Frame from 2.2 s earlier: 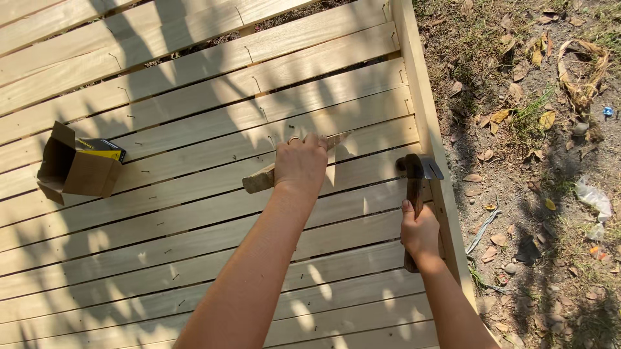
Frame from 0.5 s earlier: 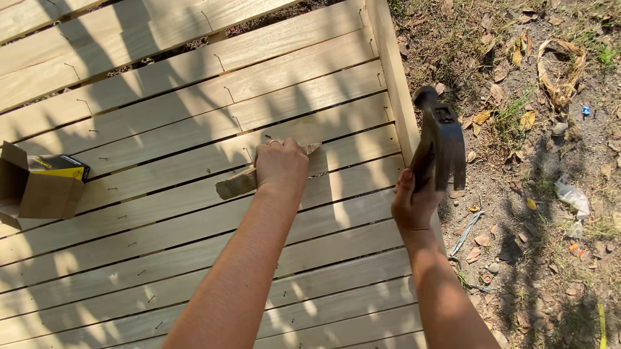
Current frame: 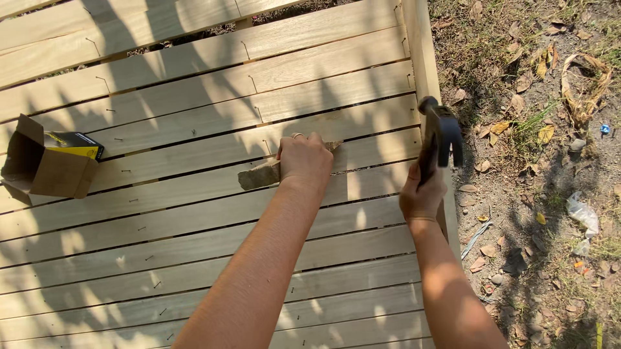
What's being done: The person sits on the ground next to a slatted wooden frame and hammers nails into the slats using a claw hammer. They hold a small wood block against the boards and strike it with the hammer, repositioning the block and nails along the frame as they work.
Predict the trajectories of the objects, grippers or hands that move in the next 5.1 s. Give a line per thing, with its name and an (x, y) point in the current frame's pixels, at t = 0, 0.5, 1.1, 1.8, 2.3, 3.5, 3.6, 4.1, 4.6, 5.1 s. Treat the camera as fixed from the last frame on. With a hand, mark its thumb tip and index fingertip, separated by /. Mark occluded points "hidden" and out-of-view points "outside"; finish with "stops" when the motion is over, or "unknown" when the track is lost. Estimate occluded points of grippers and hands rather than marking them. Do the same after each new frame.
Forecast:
claw hammer: (432, 150) (424, 130) (399, 193) (408, 195) (405, 196) (409, 193) (409, 194) (408, 193) (437, 129) (455, 110)
small wood block: (289, 166) (292, 163) (291, 139) (304, 121) (300, 104) (319, 137) (319, 138) (321, 137) stops
left hand: (310, 175)/(310, 156) (316, 168)/(315, 155) (294, 153)/(310, 121) (301, 126)/(318, 106) (291, 114)/(310, 81) (320, 149)/(333, 119) (319, 151)/(331, 120) (323, 151)/(329, 128) (330, 155)/(337, 119) (341, 158)/(342, 133)
right hand: (418, 153)/(423, 154) (414, 131)/(417, 151) (386, 201)/(391, 210) (391, 207)/(399, 215) (390, 208)/(398, 216) (395, 206)/(400, 209) (394, 205)/(400, 210) (394, 204)/(401, 212) (422, 147)/(423, 155) (428, 122)/(429, 129)

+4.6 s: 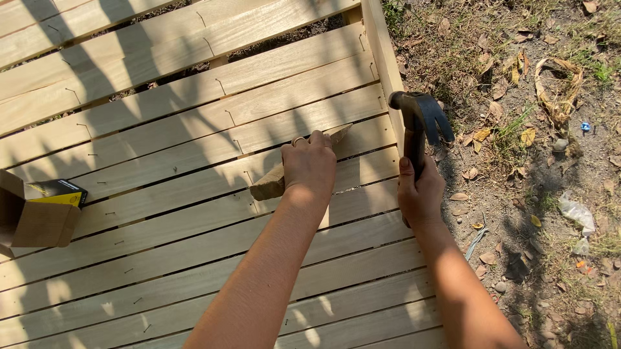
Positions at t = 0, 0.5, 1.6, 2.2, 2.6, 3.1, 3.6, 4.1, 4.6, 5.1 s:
claw hammer: (414, 145) (426, 128) (363, 160) (343, 250) (343, 250) (343, 250) (343, 250) (339, 217) (334, 117) (332, 138)
small wood block: (301, 163) (300, 164) (260, 166) (265, 152) stops
left hand: (315, 177)/(319, 142) (326, 179)/(324, 155) (274, 177)/(278, 152) (342, 186)/(334, 159) (339, 191)/(335, 165) (321, 195)/(325, 165) (307, 190)/(303, 164) (318, 168)/(317, 161) (304, 93)/(284, 73) (302, 107)/(292, 100)
right hand: (404, 162)/(408, 169) (406, 138)/(409, 144) (365, 180)/(379, 176) (416, 164)/(422, 163) (431, 166)/(426, 183) (409, 168)/(409, 178) (391, 170)/(395, 180) (398, 182)/(401, 190) (400, 206)/(406, 200) (367, 100)/(386, 70)

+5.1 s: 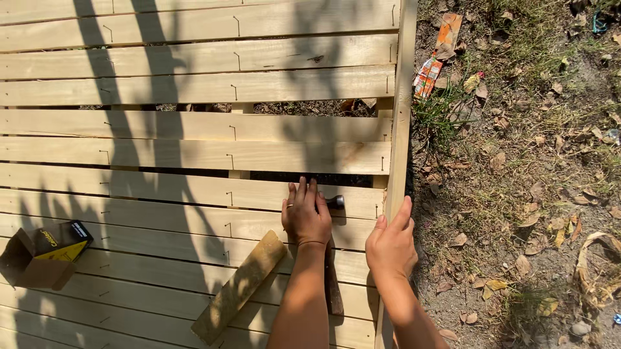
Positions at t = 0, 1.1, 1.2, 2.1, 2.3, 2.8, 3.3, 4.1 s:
claw hammer: (330, 252) (327, 225) (331, 227) (319, 223) (319, 223) (319, 223) (319, 223) (327, 202)
small wood block: (240, 287) (240, 287) (240, 287) (240, 287) (240, 287) (240, 287) (240, 287) (261, 268)
left hand: (319, 193)/(313, 180) (321, 158)/(319, 159) (329, 152)/(327, 152) (320, 154)/(301, 157) (316, 156)/(298, 159) (315, 155)/(296, 162) (315, 149)/(297, 155) (310, 205)/(292, 181)
right hand: (381, 220)/(412, 198) (388, 205)/(416, 178) (395, 199)/(425, 174) (353, 227)/(356, 216) (352, 229)/(358, 216) (350, 233)/(356, 219) (351, 229)/(356, 215) (318, 216)/(342, 197)

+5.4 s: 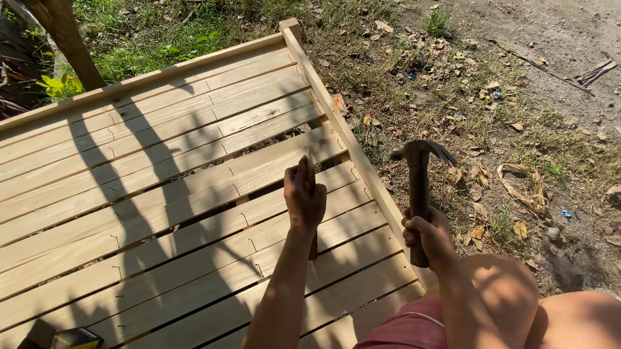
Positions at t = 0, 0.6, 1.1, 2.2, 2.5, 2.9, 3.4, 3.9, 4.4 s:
claw hammer: (419, 192) (386, 193) (378, 208) (414, 212) (402, 215) (400, 221) (402, 226) (398, 223) (394, 229)
small wood block: (310, 206) (278, 246) (282, 237) (262, 235) (262, 235) (272, 223) (275, 233) (278, 240) (282, 247)
left hand: (315, 184)/(306, 156) (327, 228)/(317, 232) (327, 231)/(337, 229) (306, 218)/(306, 214) (304, 222)/(307, 218) (315, 217)/(318, 215) (315, 232)/(316, 230) (319, 239)/(321, 236) (325, 239)/(327, 234)
right hand: (408, 222)/(406, 214) (378, 224)/(378, 218) (372, 235)/(374, 235) (409, 231)/(401, 240) (400, 234)/(394, 244) (401, 238)/(391, 239) (404, 241)/(396, 247) (399, 242)/(393, 245) (395, 244)/(393, 250)

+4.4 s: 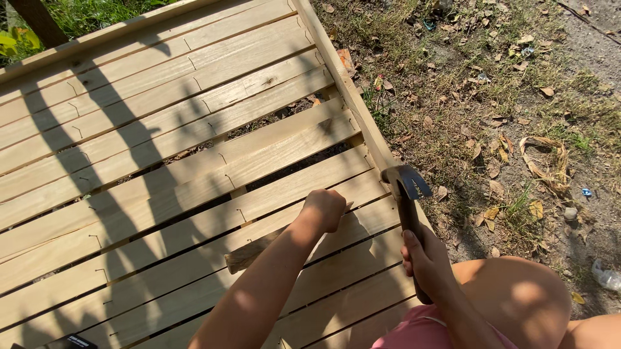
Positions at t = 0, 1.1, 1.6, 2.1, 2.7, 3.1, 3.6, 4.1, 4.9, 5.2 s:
claw hammer: (409, 221) (430, 202) (420, 203) (413, 200) (404, 203) (409, 203) (396, 203) (390, 206) (383, 211) (385, 211)
small wood block: (284, 238) (299, 240) (294, 249) (296, 247) (304, 250) (303, 245) (294, 242) (268, 215) (270, 210) (273, 213)
left hand: (330, 220)/(332, 214) (338, 205)/(339, 200) (337, 203)/(335, 197) (337, 203)/(334, 197) (343, 201)/(341, 193) (339, 200)/(338, 192) (334, 203)/(334, 194) (308, 190)/(309, 188) (318, 184)/(318, 185) (314, 186)/(314, 183)
right hand: (406, 232)/(403, 236) (432, 207)/(419, 218) (416, 216)/(411, 222) (405, 209)/(403, 215) (405, 202)/(400, 222) (404, 197)/(404, 215) (396, 201)/(394, 223) (385, 204)/(385, 224) (379, 211)/(382, 232) (382, 210)/(380, 228)

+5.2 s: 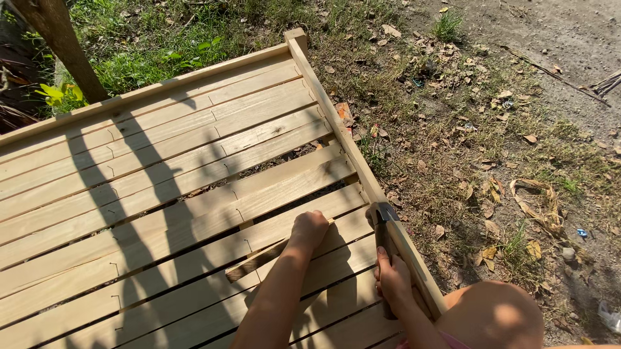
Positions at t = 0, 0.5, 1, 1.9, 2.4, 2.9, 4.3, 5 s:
claw hammer: (384, 248) (400, 237) (399, 237) (393, 237) (379, 219) (382, 219) (412, 219) (386, 184)
small wood block: (277, 250) (278, 252) (278, 252) (276, 252) (278, 251) (280, 252) (236, 228) (231, 253)
left hand: (317, 224)/(316, 222) (317, 227)/(318, 225) (316, 228)/(316, 226) (315, 229)/(315, 228) (316, 229)/(316, 228) (318, 231)/(319, 228) (300, 218)/(288, 192) (322, 251)/(313, 224)
right hand: (381, 247)/(379, 266) (401, 240)/(391, 253) (400, 239)/(388, 252) (393, 239)/(383, 254) (374, 229)/(375, 237) (380, 222)/(375, 230) (401, 225)/(403, 239) (385, 200)/(400, 197)

